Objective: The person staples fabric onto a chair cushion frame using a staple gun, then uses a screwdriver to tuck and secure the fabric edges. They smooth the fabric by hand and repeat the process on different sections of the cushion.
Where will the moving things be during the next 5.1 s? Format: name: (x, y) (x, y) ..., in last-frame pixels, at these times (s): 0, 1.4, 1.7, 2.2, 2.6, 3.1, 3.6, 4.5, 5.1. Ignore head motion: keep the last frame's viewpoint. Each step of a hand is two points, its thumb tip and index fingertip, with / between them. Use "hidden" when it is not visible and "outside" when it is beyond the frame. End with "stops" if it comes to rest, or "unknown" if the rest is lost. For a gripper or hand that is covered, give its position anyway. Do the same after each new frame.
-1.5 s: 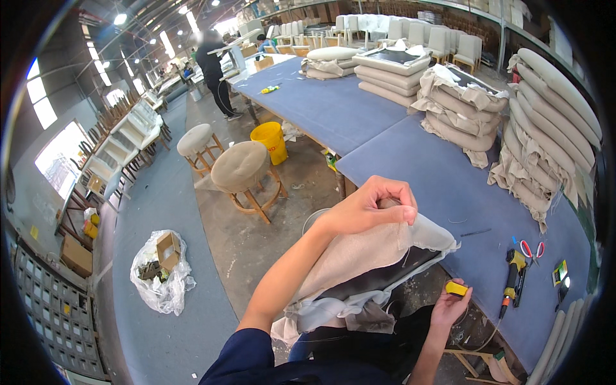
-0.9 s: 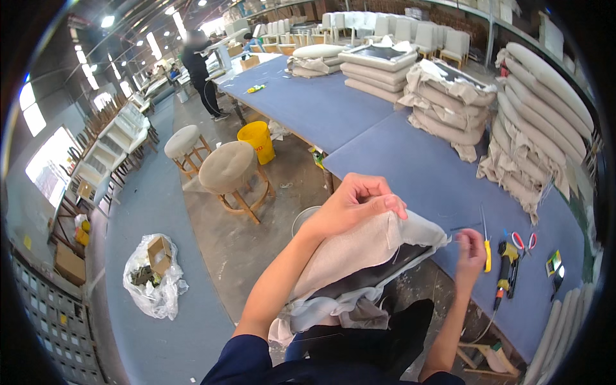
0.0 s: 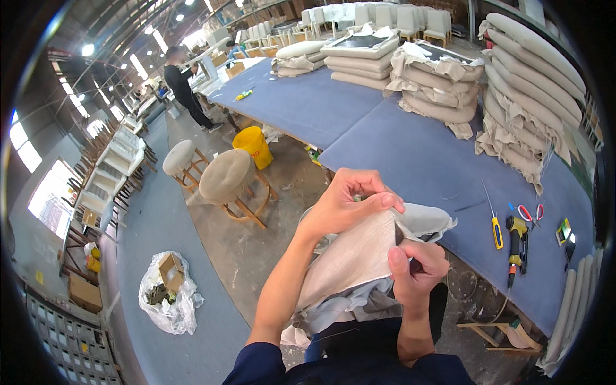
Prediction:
beige fabric-covered chair cushion: (361, 268) (357, 236) (358, 236) (398, 249) (405, 238) (417, 239) (423, 243) (398, 260) (398, 261)
small blue plastic piece: (512, 207) (512, 207) (512, 207) (512, 207) (512, 207) hidden hidden (443, 223) (428, 250)
left hand: (389, 197)/(387, 207) (334, 164)/(341, 171) (339, 172)/(346, 169) (408, 264)/(409, 206) (399, 255)/(392, 188) (382, 244)/(376, 191) (386, 248)/(375, 193) (411, 260)/(416, 199) (414, 264)/(412, 199)
right hand: (388, 246)/(391, 254) (339, 184)/(354, 196) (341, 184)/(357, 196) (404, 271)/(414, 266) (407, 262)/(418, 255) (502, 213)/(507, 202) (506, 209)/(506, 206) (444, 225)/(450, 229) (417, 231)/(432, 244)

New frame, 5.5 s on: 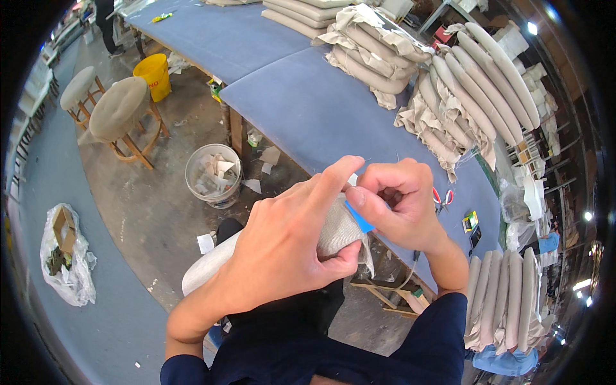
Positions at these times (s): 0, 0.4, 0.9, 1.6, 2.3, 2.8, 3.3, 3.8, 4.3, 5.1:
beige fabric-covered chair cushion: (313, 236) (295, 241) (279, 245) (237, 265) (284, 250) (277, 239) (298, 237) (364, 223) (324, 226) (283, 259)
long yellow-handled screwdriver: (407, 188) (407, 188) (407, 188) (407, 188) (407, 188) (407, 188) (407, 188) (407, 188) (408, 200) (373, 279)
yellow and black pneumatic staple gun: (424, 223) (424, 223) (424, 223) (445, 211) (412, 262) (394, 259) (404, 256) (431, 236) (429, 241) (429, 241)
small blue plastic piece: (360, 217) (361, 221) (396, 201) (413, 190) stops
left hand: (340, 241)/(356, 160) (345, 246)/(354, 164) (352, 237)/(387, 192) (347, 195)/(364, 159) (328, 198)/(347, 172) (321, 197)/(340, 170) (313, 202)/(335, 168) (361, 217)/(366, 209) (347, 156)/(324, 161) (309, 213)/(337, 155)
right hand: (349, 193)/(367, 211) (347, 196)/(369, 212) (409, 179)/(410, 187) (441, 211)/(449, 204) (399, 243)/(410, 216) (387, 255)/(393, 214) (385, 253)/(391, 225) (420, 237)/(429, 232) (401, 213)/(407, 208) (361, 299)/(358, 283)

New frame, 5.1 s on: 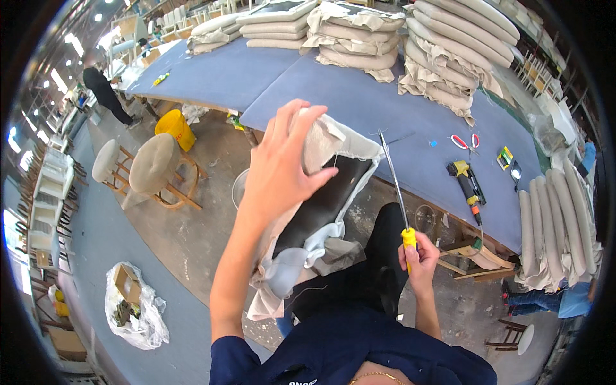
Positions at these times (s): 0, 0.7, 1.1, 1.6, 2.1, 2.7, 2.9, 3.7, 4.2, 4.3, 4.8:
beige fabric-covered chair cushion: (313, 207) (347, 174) (341, 195) (335, 204) (347, 211) (366, 228) (368, 228) (378, 227) (371, 226) (369, 228) (367, 230)
long yellow-handled screwdriver: (402, 212) (371, 138) (381, 169) (372, 231) (393, 247) (410, 260) (415, 259) (407, 260) (400, 267) (398, 268) (391, 263)
left hand: (325, 167)/(321, 111) (333, 147)/(327, 154) (316, 196)/(314, 204) (308, 192)/(311, 196) (350, 219)/(352, 201) (394, 212)/(408, 175) (399, 217)/(415, 183) (405, 219)/(415, 188) (395, 207)/(405, 183) (392, 206)/(403, 183) (398, 207)/(411, 185)
right hand: (408, 246)/(403, 234) (370, 169)/(353, 181) (383, 208)/(374, 221) (391, 272)/(381, 280) (405, 291)/(394, 293) (416, 314)/(416, 296) (419, 302)/(418, 288) (410, 319)/(404, 300) (403, 322)/(400, 305) (400, 322)/(397, 307) (395, 319)/(386, 305)

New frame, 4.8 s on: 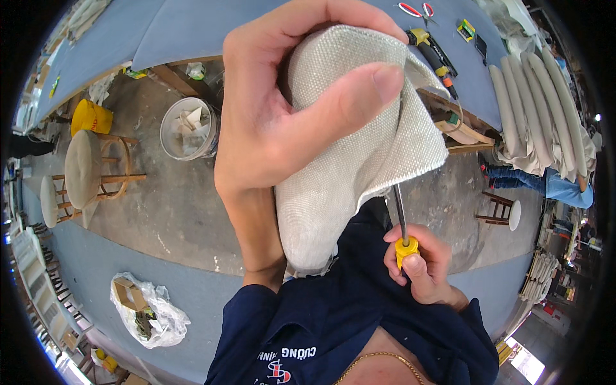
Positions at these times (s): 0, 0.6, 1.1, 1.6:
beige fabric-covered chair cushion: (337, 154) (261, 150) (193, 150) (266, 76)
long yellow-handled screwdriver: (399, 204) (334, 212) (394, 82) (384, 24)
left hand: (417, 87)/(406, 40) (199, 77)/(238, 30) (209, 134)/(117, 90) (232, 139)/(122, 96)
right hand: (406, 257)/(385, 234) (366, 260)/(341, 228) (397, 97)/(389, 91) (381, 42)/(392, 30)

